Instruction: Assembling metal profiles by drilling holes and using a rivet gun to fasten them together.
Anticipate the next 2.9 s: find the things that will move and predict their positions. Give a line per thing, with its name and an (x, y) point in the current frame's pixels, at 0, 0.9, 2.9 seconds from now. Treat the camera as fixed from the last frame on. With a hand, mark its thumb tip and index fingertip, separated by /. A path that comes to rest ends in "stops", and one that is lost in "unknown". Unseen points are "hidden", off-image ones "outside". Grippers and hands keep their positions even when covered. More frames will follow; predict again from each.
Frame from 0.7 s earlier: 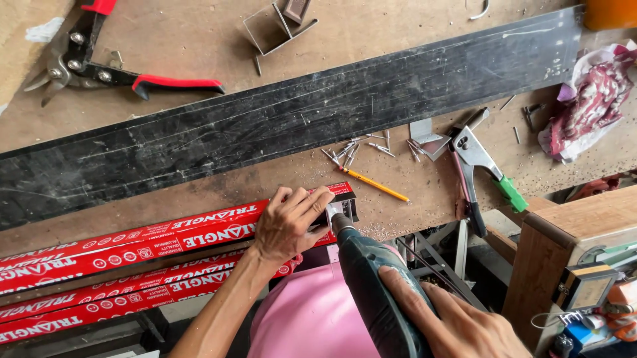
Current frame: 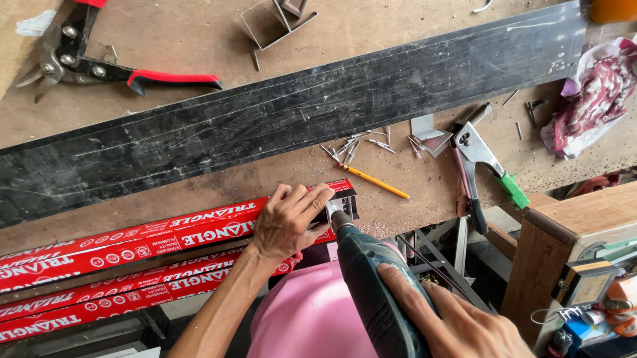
dark teal electric drill: (380, 290) (377, 288) (606, 333)
right hand: (390, 347)/(389, 265) (382, 349)/(380, 263) outside

